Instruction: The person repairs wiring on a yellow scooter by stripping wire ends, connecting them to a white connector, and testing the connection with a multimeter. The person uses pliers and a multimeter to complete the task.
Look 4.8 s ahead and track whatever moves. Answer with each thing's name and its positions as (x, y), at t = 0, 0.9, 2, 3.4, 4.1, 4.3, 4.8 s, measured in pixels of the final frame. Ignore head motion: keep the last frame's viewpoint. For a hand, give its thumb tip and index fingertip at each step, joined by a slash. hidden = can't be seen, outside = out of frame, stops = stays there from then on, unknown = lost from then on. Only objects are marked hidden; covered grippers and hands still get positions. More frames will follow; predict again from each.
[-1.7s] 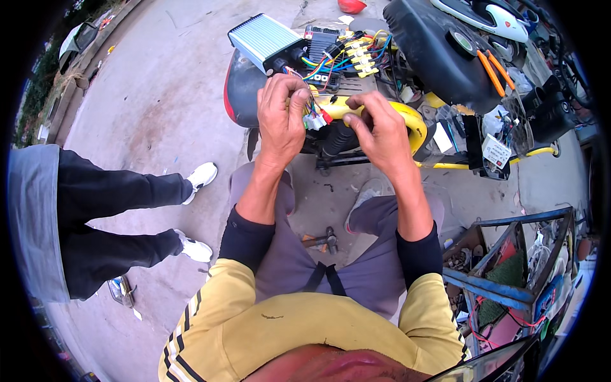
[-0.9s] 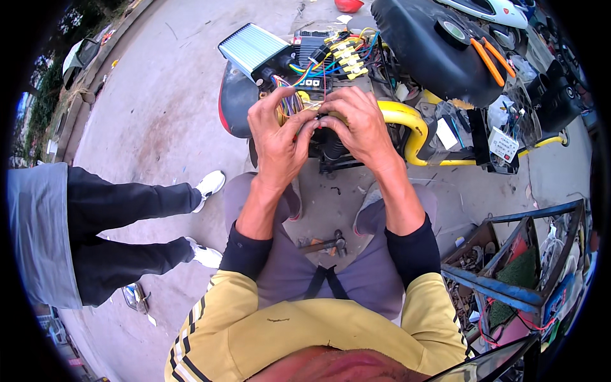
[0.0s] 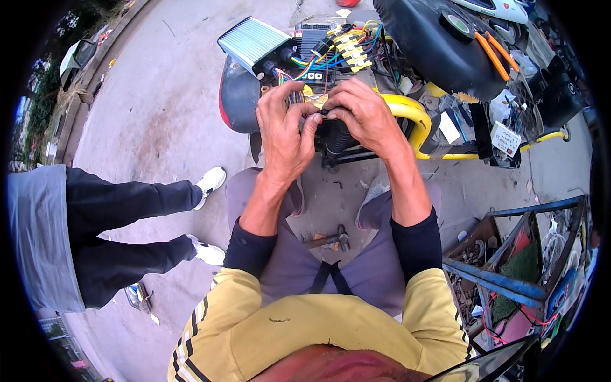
bundle of colored wires with connectors: (298, 99) (301, 103) (297, 117) (303, 109) (297, 103) (296, 107) (289, 107)
left hand: (316, 117)/(312, 110) (311, 117)/(313, 103) (267, 112)/(274, 108) (290, 115)/(281, 110) (291, 115)/(293, 108) (290, 114)/(285, 103) (283, 116)/(280, 109)
right hand: (333, 114)/(333, 104) (346, 101)/(341, 79) outside (318, 123)/(323, 122) (312, 139)/(316, 128) (381, 139)/(390, 132) (504, 149)/(520, 149)

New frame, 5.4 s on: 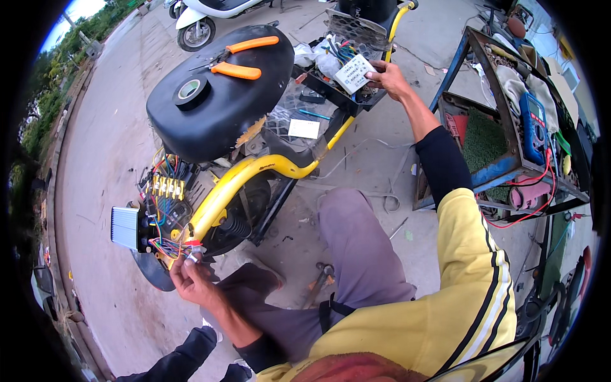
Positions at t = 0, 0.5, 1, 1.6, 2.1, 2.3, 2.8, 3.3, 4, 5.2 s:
bundle of colored wires with connectors: (183, 251) (180, 249) (178, 263) (176, 260) (178, 264) (177, 265) (175, 264) (166, 277) (177, 261) (176, 252)
small white printed box: (355, 74) (339, 41) (357, 43) (378, 116) stops
black tool tray: (334, 76) (334, 76) (334, 76) (334, 76) (334, 76) (334, 76) (334, 76) (349, 75) (346, 74) (387, 174)
crumpled clear plastic bag: (327, 63) (327, 63) (327, 63) (334, 54) stops
left hand: (185, 260)/(180, 256) (184, 260)/(178, 256) (184, 272)/(179, 269) (186, 269)/(178, 267) (186, 271)/(181, 271) (185, 274)/(179, 272) (183, 273)/(174, 271) (174, 282)/(164, 280) (189, 269)/(181, 267) (187, 261)/(178, 258)
right hand: (366, 74)/(365, 64) (359, 43)/(356, 39) (370, 44)/(370, 42) (348, 78)/(341, 60) (352, 74)/(356, 67) (354, 76)/(351, 61) (372, 67)/(380, 63) (370, 59)/(367, 59) (379, 82)/(373, 92) (406, 211)/(400, 201)

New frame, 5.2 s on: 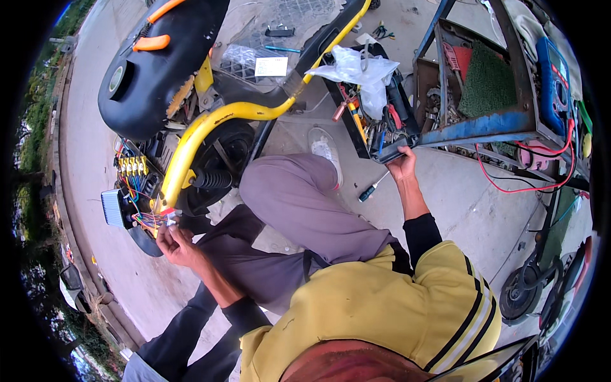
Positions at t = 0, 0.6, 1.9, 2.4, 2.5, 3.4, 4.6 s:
bundle of colored wires with connectors: (160, 220) (158, 224) (156, 231) (154, 237) (152, 237) (155, 234) (149, 238)
black tool tray: (374, 107) (354, 122) (340, 110) stops
crumpled clear plastic bag: (372, 81) (372, 81) (355, 66) (352, 79) (353, 80) (335, 98) (354, 76)
left hand: (171, 226)/(164, 224) (169, 232)/(163, 230) (166, 238)/(159, 238) (167, 239)/(160, 239) (167, 241)/(159, 240) (167, 240)/(159, 241) (163, 243)/(157, 242)
right hand: (399, 148)/(393, 136) (384, 138)/(380, 135) (371, 67)/(368, 55) (362, 91)/(353, 79) (362, 92)/(355, 80) (325, 123)/(322, 102) (363, 82)/(354, 72)

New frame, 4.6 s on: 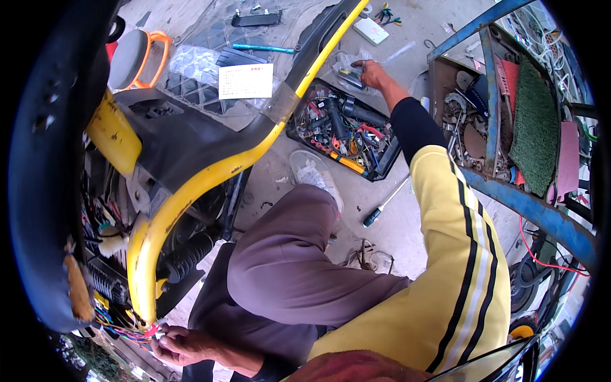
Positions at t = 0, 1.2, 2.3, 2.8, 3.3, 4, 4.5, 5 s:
right hand: (362, 77)/(351, 64) (320, 140)/(313, 121) (333, 149)/(331, 141) (341, 144)/(342, 136) (341, 149)/(341, 137) (339, 148)/(329, 127) (333, 127)/(330, 114) (329, 128)/(322, 113)

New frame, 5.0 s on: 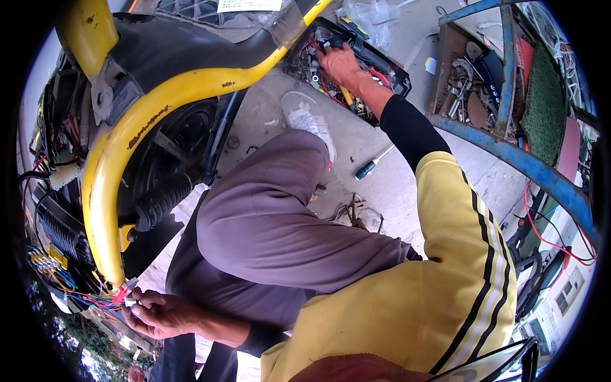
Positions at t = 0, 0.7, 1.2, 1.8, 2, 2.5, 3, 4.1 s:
slim metal hand tool: hidden hidden hidden hidden hidden (349, 60) (354, 87) (324, 104)
right hand: (327, 74)/(321, 58) (327, 87)/(318, 67) (326, 77)/(317, 70) (316, 79)/(312, 75) (318, 80)/(315, 74) (351, 73)/(350, 65) (355, 97)/(355, 98) (325, 112)/(320, 110)

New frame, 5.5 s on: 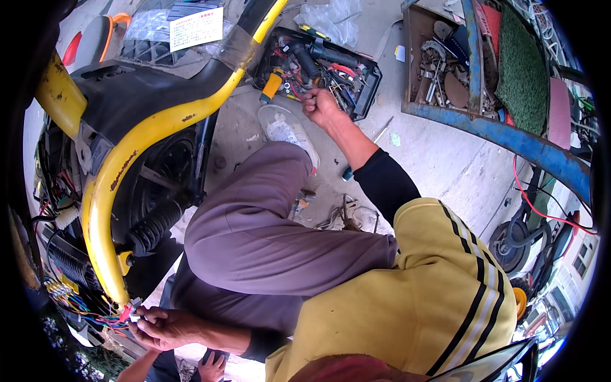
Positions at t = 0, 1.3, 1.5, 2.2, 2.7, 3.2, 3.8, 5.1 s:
slim metal hand tool: (310, 88) (297, 89) (282, 79) (305, 94) (316, 98) (328, 99) (332, 98) (350, 85)
right hand: (308, 93)/(305, 91) (295, 93)/(299, 88) (278, 83)/(279, 78) (302, 99)/(304, 94) (311, 110)/(318, 94) (325, 111)/(324, 105) (331, 106)/(333, 104) (354, 89)/(358, 76)

